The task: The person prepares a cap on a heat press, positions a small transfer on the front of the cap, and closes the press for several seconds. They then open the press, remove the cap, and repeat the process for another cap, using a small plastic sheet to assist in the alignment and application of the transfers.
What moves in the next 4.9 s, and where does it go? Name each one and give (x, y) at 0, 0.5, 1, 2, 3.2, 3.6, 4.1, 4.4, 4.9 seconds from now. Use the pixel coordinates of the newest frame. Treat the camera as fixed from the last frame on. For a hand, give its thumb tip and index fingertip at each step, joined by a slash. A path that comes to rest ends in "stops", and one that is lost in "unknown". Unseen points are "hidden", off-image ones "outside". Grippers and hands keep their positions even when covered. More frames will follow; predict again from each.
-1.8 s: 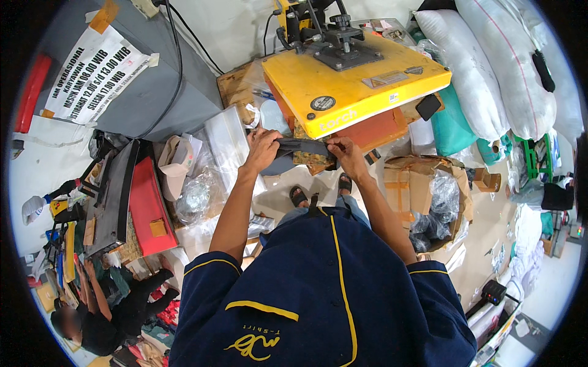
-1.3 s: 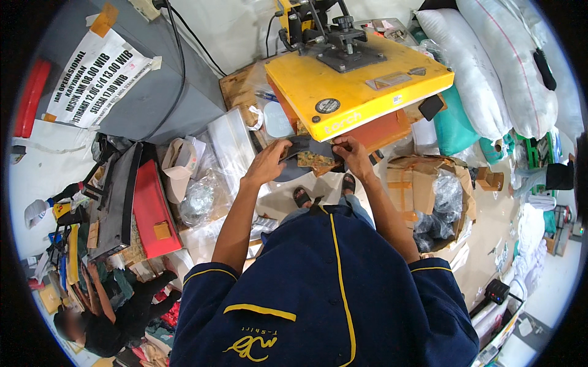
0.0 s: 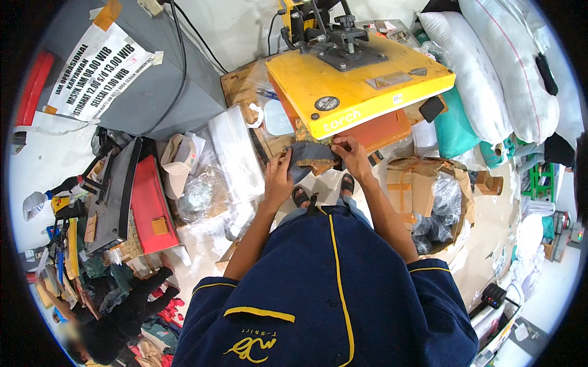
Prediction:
dark gray fabric cap piece: (309, 153) (315, 153) (325, 154) (325, 151) (321, 152) (324, 151) (323, 152) (325, 152) (333, 152)
left hand: (288, 176)/(289, 148) (299, 165)/(295, 137) (306, 166)/(300, 140) (304, 167)/(296, 146) (301, 172)/(301, 154) (304, 172)/(305, 152) (306, 176)/(301, 153) (309, 175)/(300, 151) (336, 175)/(322, 148)
right hand: (334, 147)/(336, 144) (334, 149)/(336, 143) (345, 151)/(346, 142) (346, 140)/(347, 138) (347, 151)/(349, 146) (354, 147)/(354, 144) (349, 143)/(350, 141) stops

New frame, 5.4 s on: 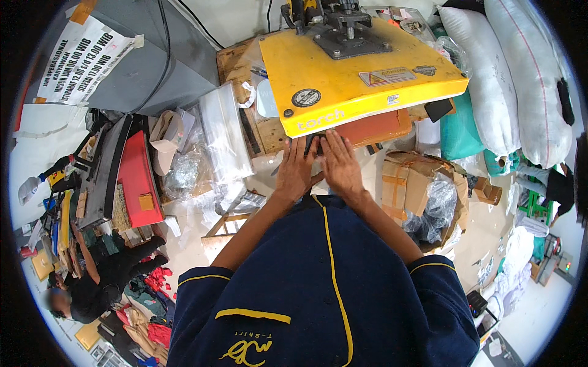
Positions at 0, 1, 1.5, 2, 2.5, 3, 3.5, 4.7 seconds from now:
dark gray fabric cap piece: (313, 144) (307, 142) (308, 138) (318, 143) (311, 149) (310, 147) (311, 145) (301, 143)
small clear transfer with red logo: hidden hidden hidden hidden hidden hidden (453, 56) (318, 140)
left hand: (326, 173)/(316, 139) (297, 162)/(283, 131) (309, 165)/(310, 143) (316, 167)/(314, 146) (308, 168)/(309, 150) (311, 167)/(310, 148) (315, 168)/(313, 146) (325, 177)/(316, 154)
right hand: (323, 158)/(326, 139) (326, 155)/(330, 138) (325, 156)/(326, 139) (397, 124)/(394, 118) (432, 52)/(434, 52) (436, 53)/(436, 52) (454, 58)/(453, 54) (324, 134)/(322, 132)

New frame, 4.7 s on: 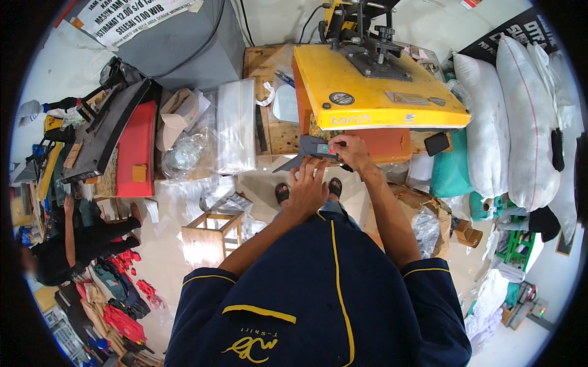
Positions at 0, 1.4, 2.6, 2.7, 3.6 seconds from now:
left hand: (326, 185)/(322, 161) (325, 176)/(315, 147) (316, 176)/(319, 151) (316, 176)/(319, 151) (316, 170)/(317, 149)
right hand: (333, 145)/(331, 143) (330, 146)/(329, 143) (329, 170)/(333, 154) (329, 170)/(333, 154) (332, 160)/(333, 153)

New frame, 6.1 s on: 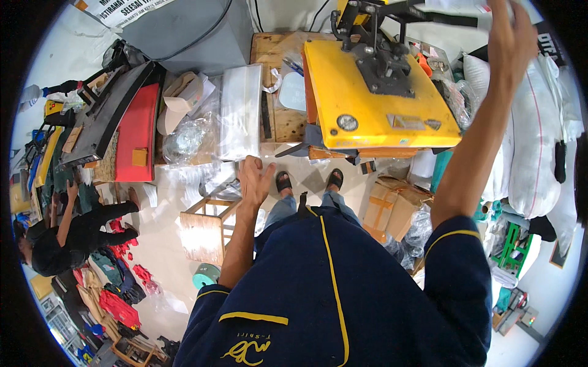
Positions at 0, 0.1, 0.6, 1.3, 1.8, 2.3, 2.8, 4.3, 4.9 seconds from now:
yellow heat press top with lever handle: hidden (374, 99) (369, 101) (349, 88) (331, 97) (375, 101) (366, 102) stops
left hand: (272, 166)/(259, 166) (275, 158)/(263, 155) (287, 132)/(277, 122) (399, 212)/(390, 183) (371, 254)/(356, 231) (352, 283)/(339, 261) (339, 291)/(337, 263) (348, 238)/(343, 220) (394, 203)/(382, 192)

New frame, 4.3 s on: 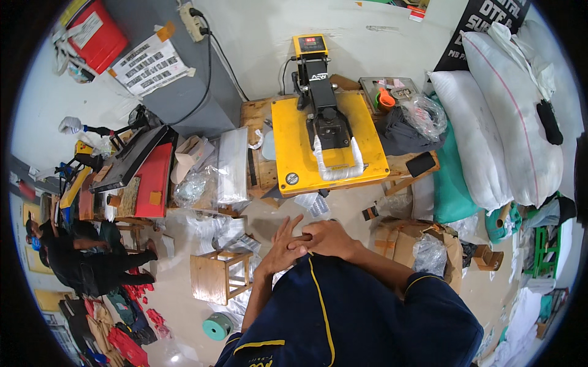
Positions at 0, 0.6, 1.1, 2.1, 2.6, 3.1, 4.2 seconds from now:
dark gray fabric cap piece: (273, 194) hidden hidden (296, 181) (293, 178) (291, 178) (289, 176)
yellow heat press top with lever handle: (328, 142) (328, 142) (327, 138) (327, 123) (327, 113) stops
left hand: (308, 252)/(311, 243) (341, 213)/(337, 209) (333, 169)/(327, 164) (269, 197)/(267, 191) (284, 196)/(285, 182) stops
right hand: (295, 247)/(310, 240) (326, 212)/(337, 211) (320, 191)/(327, 181) unknown

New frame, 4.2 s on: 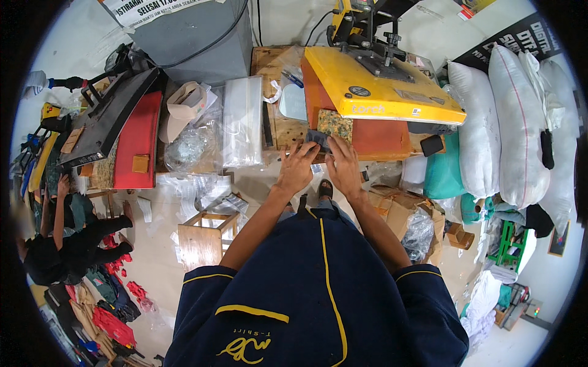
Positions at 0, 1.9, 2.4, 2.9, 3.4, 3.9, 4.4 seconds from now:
dark gray fabric cap piece: (317, 141) (337, 137) stops
yellow heat press top with lever handle: (381, 83) (374, 92) (383, 86) (387, 95) (392, 100) (396, 95) (397, 92)
small clear transfer with red logo: (320, 140) (337, 145) hidden hidden hidden hidden hidden
left hand: (308, 164)/(317, 148) (289, 139)/(284, 121) (420, 163)/(425, 148) (395, 165)/(402, 152) (394, 164)/(400, 148) (397, 153)/(385, 141) (400, 150)/(382, 148)
right hand: (328, 158)/(330, 139) outside (368, 153)/(379, 147) (365, 154)/(375, 145) (367, 156)/(375, 143) (370, 162)/(370, 156) (372, 165)/(371, 156)

